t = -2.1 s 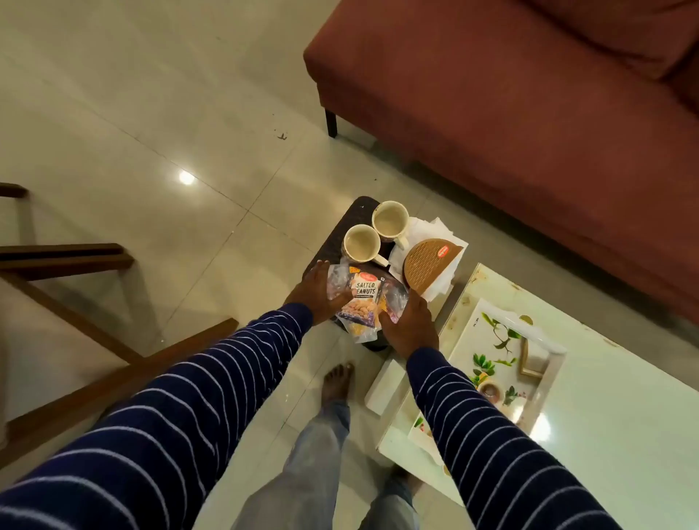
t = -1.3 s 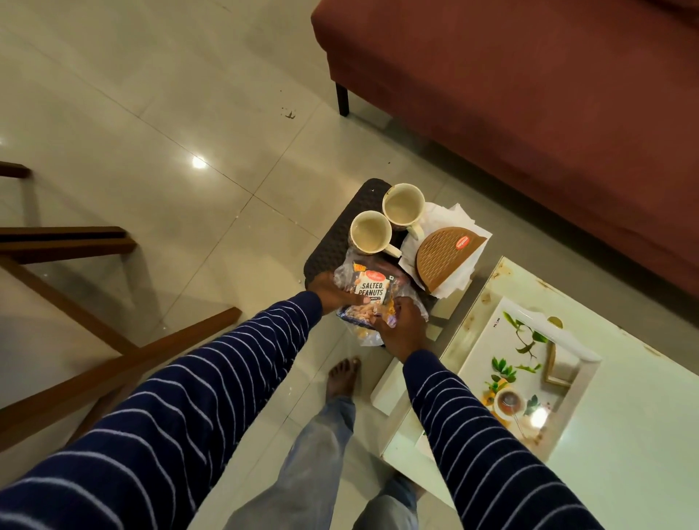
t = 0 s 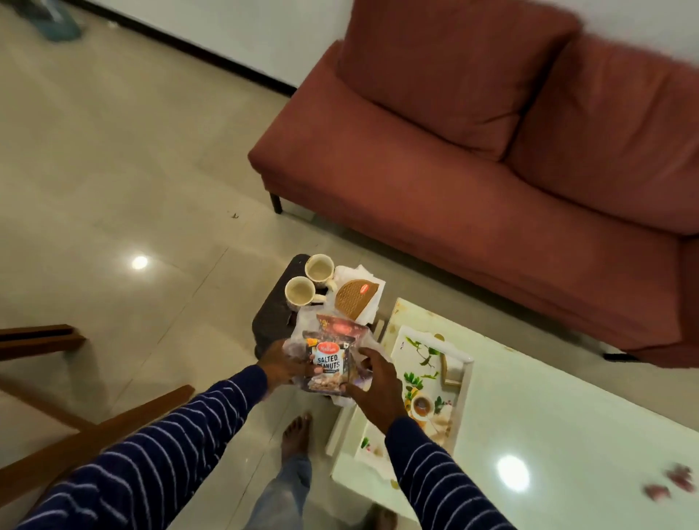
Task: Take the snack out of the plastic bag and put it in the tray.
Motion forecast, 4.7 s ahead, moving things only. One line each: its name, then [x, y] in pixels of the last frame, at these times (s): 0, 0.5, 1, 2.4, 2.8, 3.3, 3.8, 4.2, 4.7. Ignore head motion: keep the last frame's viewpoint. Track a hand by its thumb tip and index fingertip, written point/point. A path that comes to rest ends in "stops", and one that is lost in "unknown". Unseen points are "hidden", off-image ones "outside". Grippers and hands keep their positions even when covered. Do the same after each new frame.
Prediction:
clear plastic zip bag with red seal: [330, 348] [629, 349] outside hidden hidden hidden hidden hidden hidden
dark salted peanuts packet: [328, 363] [600, 380] outside outside hidden hidden hidden outside hidden
left hand: [325, 375]/[320, 352] [635, 364]/[555, 355] outside unknown
right hand: [345, 384]/[365, 351] [630, 386]/[659, 374] outside unknown

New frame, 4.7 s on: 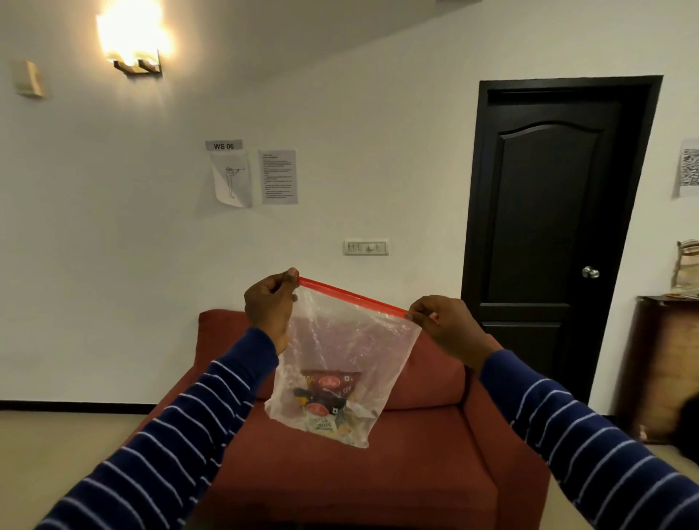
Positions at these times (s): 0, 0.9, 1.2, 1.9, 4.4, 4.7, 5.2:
clear plastic zip bag with red seal: [341, 358] [353, 378] [358, 390] [375, 403] [346, 473] [306, 466] outside
red and yellow Aloo Bhujia packet: hidden hidden hidden hidden [353, 406] [346, 370] [319, 420]
dark salted peanuts packet: [321, 413] [323, 433] [328, 445] [354, 448] [335, 504] [292, 509] outside
left hand: [293, 271]/[295, 275] [328, 280]/[329, 286] [330, 288]/[332, 294] [360, 307]/[322, 308] [319, 396]/[326, 380] [286, 415]/[300, 393] [196, 519]/[212, 502]
right hand: [408, 315]/[407, 320] [379, 315]/[377, 316] [369, 316]/[375, 339] [362, 315]/[368, 328] [345, 415]/[322, 388] [349, 367]/[342, 345] [320, 417]/[321, 402]

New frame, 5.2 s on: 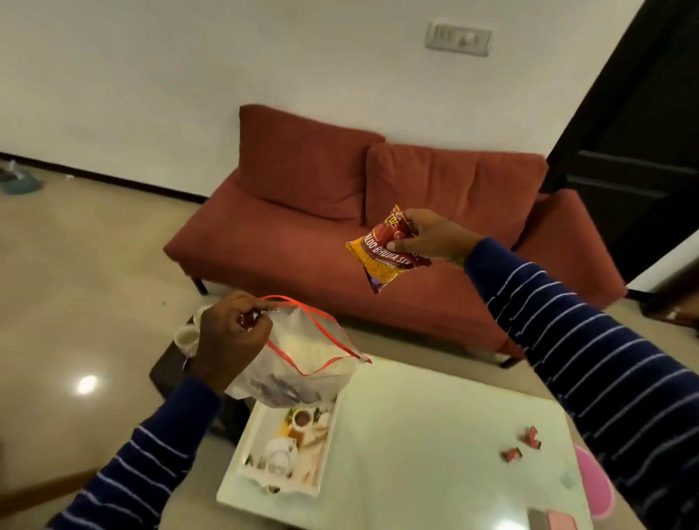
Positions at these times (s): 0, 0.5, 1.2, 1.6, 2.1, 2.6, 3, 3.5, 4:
clear plastic zip bag with red seal: [300, 355] [262, 404] [261, 416] [264, 407] [267, 396] [291, 393] [257, 395] [279, 413] [263, 410]
red and yellow Aloo Bhujia packet: [388, 251] [316, 342] [291, 369] stops
red and yellow Aloo Bhujia packet: hidden hidden hidden hidden hidden hidden [313, 375] [296, 385] [334, 366]
dark salted peanuts packet: [286, 388] [267, 408] [250, 425] [259, 414] hidden hidden hidden hidden hidden
left hand: [256, 319]/[272, 308] [235, 416]/[249, 392] [239, 434]/[250, 413] [249, 423]/[256, 395] [293, 420]/[308, 383] [271, 407]/[273, 386] [257, 403]/[269, 388] [275, 390]/[274, 399] [265, 426]/[263, 413]
right hand: [390, 249]/[391, 232] [317, 345]/[318, 330] [293, 361]/[293, 348] [281, 379]/[270, 382] unknown

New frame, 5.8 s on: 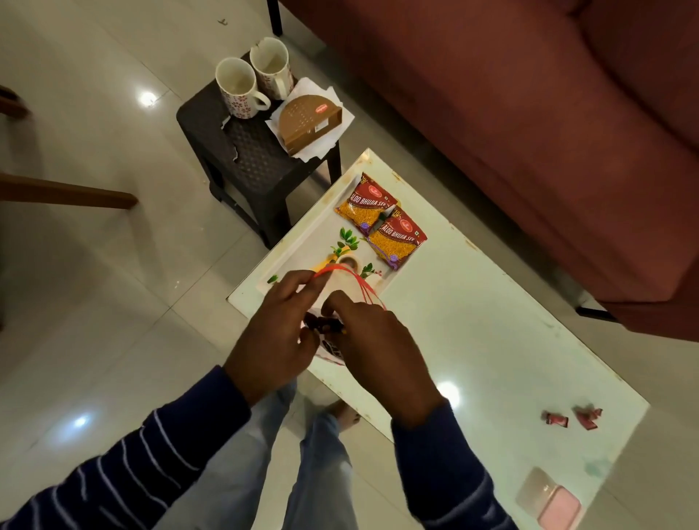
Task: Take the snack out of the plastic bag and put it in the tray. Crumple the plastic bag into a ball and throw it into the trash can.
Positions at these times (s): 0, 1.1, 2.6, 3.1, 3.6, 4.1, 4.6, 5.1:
clear plastic zip bag with red seal: [344, 293] [292, 327] hidden hidden hidden hidden hidden hidden
dark salted peanuts packet: [325, 331] [376, 251] [370, 238] stops
left hand: [315, 328]/[326, 271] [298, 352]/[326, 322] unknown
right hand: [328, 330]/[323, 306] [361, 243]/[365, 227] unknown

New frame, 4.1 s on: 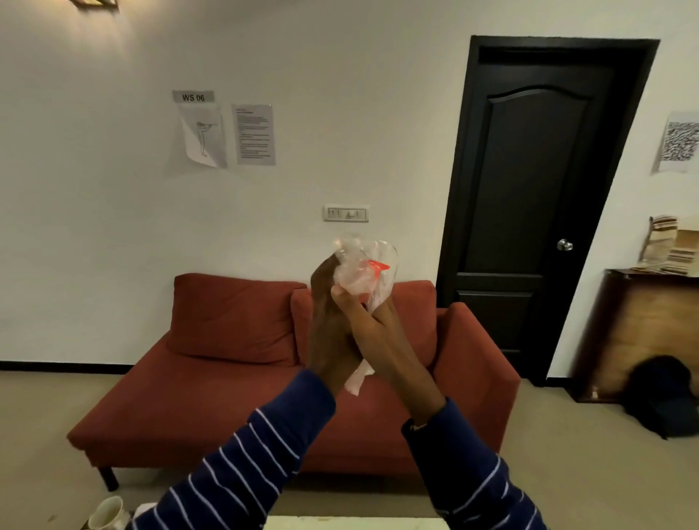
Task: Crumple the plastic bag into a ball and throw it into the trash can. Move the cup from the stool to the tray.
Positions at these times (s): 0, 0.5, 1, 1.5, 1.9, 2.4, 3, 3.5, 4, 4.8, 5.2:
clear plastic zip bag with red seal: [364, 279] [354, 333] [404, 347] [593, 390] [607, 439] [636, 478] outside outside outside hidden hidden
left hand: [365, 301]/[343, 265] [379, 341]/[355, 293] [414, 333]/[400, 316] [618, 369]/[603, 376] [605, 404]/[596, 417] [630, 437]/[631, 445] outside outside outside outside outside

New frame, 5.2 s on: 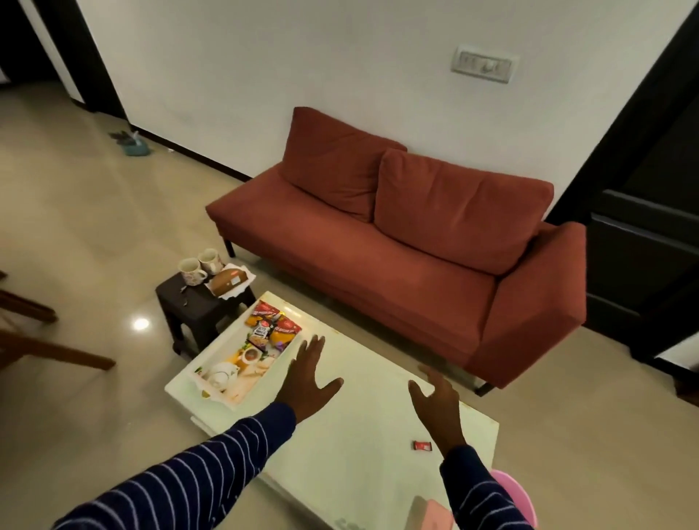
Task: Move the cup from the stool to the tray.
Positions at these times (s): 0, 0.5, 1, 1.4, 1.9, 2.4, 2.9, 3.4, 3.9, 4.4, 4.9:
cream patterned mug: [191, 271] [191, 271] [191, 271] [191, 271] [191, 271] [191, 271] [194, 272] [188, 275] [215, 337] [229, 376] [233, 386]
left hand: [338, 376]/[318, 333] [237, 316]/[218, 274] [173, 285]/[163, 251] [147, 270]/[134, 239] [134, 245]/[129, 220] [158, 261]/[160, 246] [178, 276]/[184, 258] [184, 273]/[183, 262] [205, 337]/[213, 318] [223, 379]/[230, 358] [226, 387]/[234, 366]
right hand: [407, 383]/[415, 365] [288, 321]/[315, 285] [221, 288]/[250, 256] [194, 264]/[215, 233] [168, 239]/[182, 219] [184, 258]/[188, 257] [199, 270]/[200, 273] [198, 276]/[199, 279] [223, 335]/[224, 339] [239, 375]/[237, 384] [242, 386]/[241, 394]

